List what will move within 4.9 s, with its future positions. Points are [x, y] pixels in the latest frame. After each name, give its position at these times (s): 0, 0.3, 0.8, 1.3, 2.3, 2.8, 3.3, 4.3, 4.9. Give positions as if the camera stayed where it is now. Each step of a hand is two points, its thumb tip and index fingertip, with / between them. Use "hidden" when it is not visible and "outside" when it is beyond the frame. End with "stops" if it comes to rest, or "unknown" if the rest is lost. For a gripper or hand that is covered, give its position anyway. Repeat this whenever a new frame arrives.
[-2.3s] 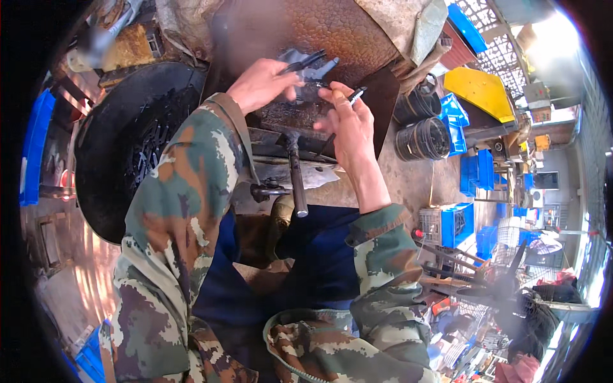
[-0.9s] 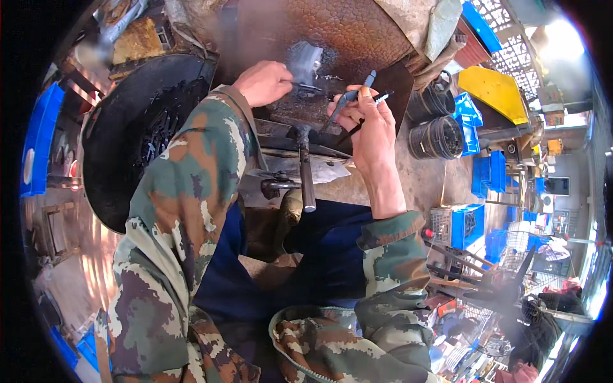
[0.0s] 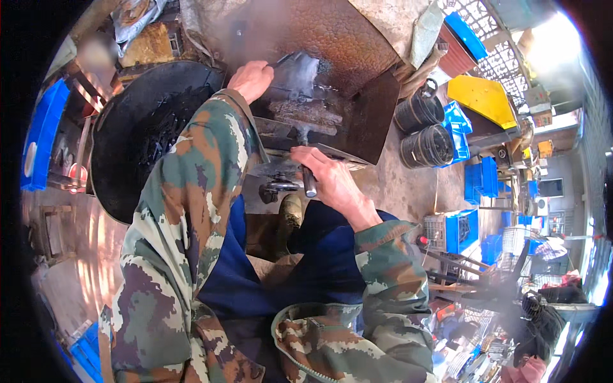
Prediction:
hinged metal clamp plate with rod handle: [305, 148] [318, 125] [340, 50] [347, 43] [333, 55] [335, 55] [334, 54] stops
bunch of steel plier halves: [343, 134] [337, 139] [363, 45] [369, 37] [360, 38] [362, 38] [360, 37] [353, 33] [352, 35]
dark steel plier half: [282, 60] [290, 35] [319, 38] [320, 39] hidden hidden hidden [244, 52] [315, 42]
dark steel plier half: hidden hidden hidden hidden hidden hidden hidden [252, 52] [321, 39]
left hand: [267, 71]/[263, 76] [270, 52]/[265, 51] [315, 49]/[315, 54] [312, 49]/[313, 57] [151, 182]/[143, 171] [131, 167]/[133, 169] [145, 183]/[140, 178] [240, 57]/[243, 73] [314, 50]/[317, 60]
right hand: [314, 177]/[297, 156] [303, 142]/[305, 120] [346, 42]/[349, 41] [347, 32]/[348, 36] [342, 31]/[342, 36] [341, 32]/[343, 34] [340, 30]/[342, 31] stops

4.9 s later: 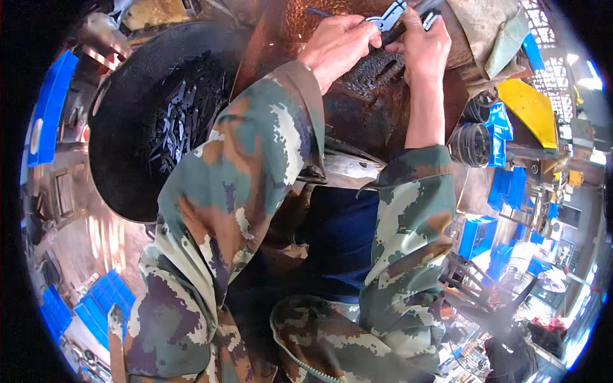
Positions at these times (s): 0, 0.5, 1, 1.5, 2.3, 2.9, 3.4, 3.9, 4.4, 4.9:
hinged metal clamp plate with rod handle: [395, 36] [403, 33] [404, 31] [405, 32] [405, 35] [394, 45] [350, 136] [345, 158] stops
bunch of steel plier halves: [428, 21] [438, 23] [436, 23] [438, 23] [433, 23] [425, 36] [354, 156] [380, 119] [414, 91] [421, 96]
dark steel plier half: [380, 20] [387, 24] [387, 22] [388, 23] [382, 25] [373, 11] [353, 35] [340, 64] [374, 55] [341, 46]
dark steel plier half: hidden hidden hidden hidden hidden hidden hidden [353, 79] [389, 70] [382, 86]
dark steel plier half: [390, 19] [390, 24] [389, 20] [390, 22] [386, 24] [380, 9] [366, 35] [351, 67] [387, 59] [349, 56]
left hand: [379, 31]/[380, 45] [382, 36]/[377, 45] [382, 34]/[378, 42] [382, 37]/[377, 43] [381, 36]/[373, 40] [377, 26]/[373, 34] [351, 44]/[343, 45] [330, 74]/[330, 70] [375, 68]/[372, 78] [331, 55]/[328, 66]
right hand: [409, 9]/[410, 15] [411, 10]/[413, 17] [409, 11]/[412, 11] [411, 12]/[415, 10] [409, 13]/[414, 17] [402, 25]/[403, 28] [354, 160]/[345, 143] [366, 131]/[360, 124] [399, 75]/[389, 69] [402, 83]/[392, 81]

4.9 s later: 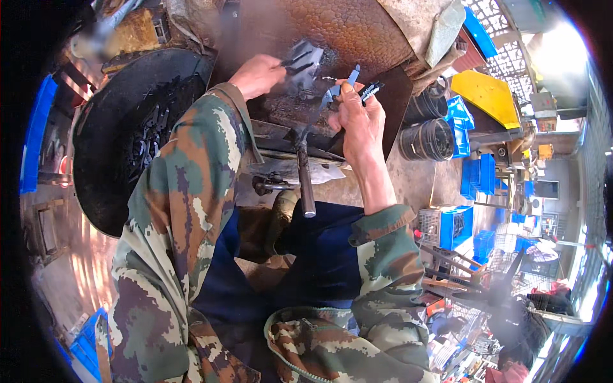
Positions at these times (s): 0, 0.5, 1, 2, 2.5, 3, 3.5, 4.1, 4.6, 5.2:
hinged metal clamp plate with rod handle: [303, 160] [303, 160] [303, 160] [328, 108] [348, 47] [350, 50] [342, 50] stops
bunch of steel plier halves: [367, 94] [374, 104] [369, 121] [350, 111] [384, 34] [387, 37] [382, 34] stops
dark steel plier half: [292, 62] [297, 86] [293, 61] [282, 20] [332, 32] [337, 36] [259, 17] [150, 113] [154, 110] [145, 140]
dark steel plier half: [299, 69] [310, 93] [314, 96] hidden hidden hidden hidden hidden hidden hidden
left hand: [284, 71]/[283, 82] [287, 88]/[289, 84] [283, 67]/[276, 67] [272, 33]/[269, 35] [320, 45]/[314, 46] [327, 47]/[320, 50] [273, 24]/[268, 22] [152, 121]/[149, 113] [161, 119]/[151, 109] [148, 122]/[147, 125]
right hand: [348, 85]/[339, 85] [364, 89]/[349, 89] [377, 96]/[364, 100] [319, 117]/[328, 99] [357, 27]/[361, 33] [363, 25]/[365, 30] [363, 24]/[363, 31] [357, 23]/[360, 26] stops

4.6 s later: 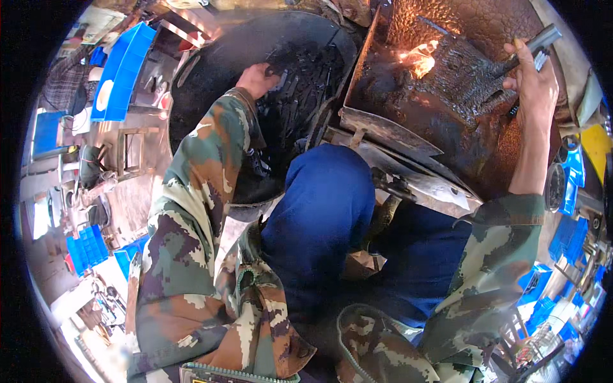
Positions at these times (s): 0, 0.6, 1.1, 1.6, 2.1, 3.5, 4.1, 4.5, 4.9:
hinged metal clamp plate with rod handle: [500, 70] [501, 68] [499, 67] [500, 68] [496, 64] [500, 66] [502, 70] [494, 68] [511, 62]
bunch of steel plier halves: [538, 62] [536, 60] [535, 59] [537, 60] [534, 55] [533, 56] [528, 53] [524, 50] [539, 62]
dark steel plier half: [271, 71] [257, 101] [245, 131] hidden hidden [299, 62] [502, 41] [480, 27] [500, 50]
dark steel plier half: hidden hidden hidden hidden hidden [311, 47] [515, 61] [493, 33] [511, 50]
left hand: [278, 81]/[268, 69] [262, 84]/[261, 85] [254, 136]/[253, 131] [265, 107]/[252, 103] [243, 126]/[239, 116] [303, 76]/[323, 54] [495, 50]/[503, 68] [485, 42]/[486, 62] [496, 64]/[487, 64]

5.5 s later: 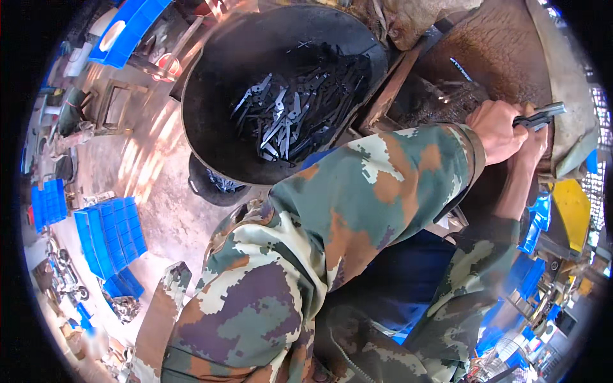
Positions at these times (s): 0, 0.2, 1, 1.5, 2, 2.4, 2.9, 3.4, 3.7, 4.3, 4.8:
hinged metal clamp plate with rod handle: [525, 117] [531, 136] [450, 212] [451, 212] [451, 212] [451, 212] [451, 212] [451, 212] [451, 212] [477, 197] [510, 136]
bunch of steel plier halves: [538, 125] [541, 149] [452, 218] [515, 191] [516, 178] [515, 187] [506, 202] [513, 215] [467, 225] [475, 216] [539, 140]
dark steel plier half: [527, 120] [527, 120] [459, 117] [476, 109] [491, 116] [457, 106] [454, 125] [462, 91] [447, 79] [464, 66] [473, 69]
dark steel plier half: hidden hidden [466, 145] [485, 150] [502, 152] [487, 159] [492, 167] hidden hidden hidden hidden
dark steel plier half: [536, 120] [539, 123] [488, 141] [506, 137] [523, 153] [478, 132] [480, 153] [484, 163] [484, 163] hidden hidden
left hand: [520, 131]/[514, 122] [522, 132]/[513, 124] [455, 121]/[448, 112] [470, 119]/[465, 117] [487, 130]/[481, 140] [447, 114]/[443, 116] [449, 127]/[452, 122] [450, 97]/[441, 91] [441, 87]/[431, 90] [459, 78]/[455, 82] [469, 82]/[464, 86]
right hand: [527, 114]/[526, 109] [528, 131]/[527, 128] [447, 224]/[448, 205] [507, 175]/[502, 167] [509, 161]/[504, 155] [509, 173]/[500, 167] [518, 182]/[508, 177] [518, 195]/[507, 204] [457, 217]/[459, 203] [461, 206]/[473, 190] [527, 119]/[524, 125]

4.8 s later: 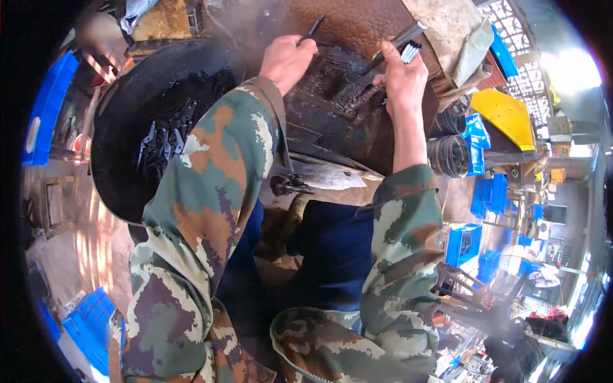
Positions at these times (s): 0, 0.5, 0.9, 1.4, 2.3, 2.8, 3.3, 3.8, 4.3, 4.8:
hinged metal clamp plate with rod handle: [369, 67] [368, 56] [378, 55] [371, 61] [366, 52] [370, 61] [372, 54] [370, 56] stops
bunch of steel plier halves: [407, 56] [404, 44] [414, 45] [412, 47] [407, 38] stops
dark steel plier half: [312, 30] [326, 34] [340, 36] hidden hidden hidden hidden hidden [351, 41] [351, 42]
left hand: [310, 43]/[311, 49] [323, 48]/[322, 53] [337, 48]/[333, 51] [217, 44]/[230, 41] [134, 146]/[129, 144] [178, 74]/[188, 69] [368, 17]/[371, 29] [340, 48]/[338, 62] [349, 48]/[345, 60] [350, 49]/[345, 63]
right hand: [383, 43]/[386, 51] [382, 30]/[385, 41] [389, 33]/[391, 39] [390, 34]/[387, 35] [382, 27]/[381, 28] [386, 30]/[389, 33] [383, 27]/[381, 33] [386, 27]/[386, 32] stops

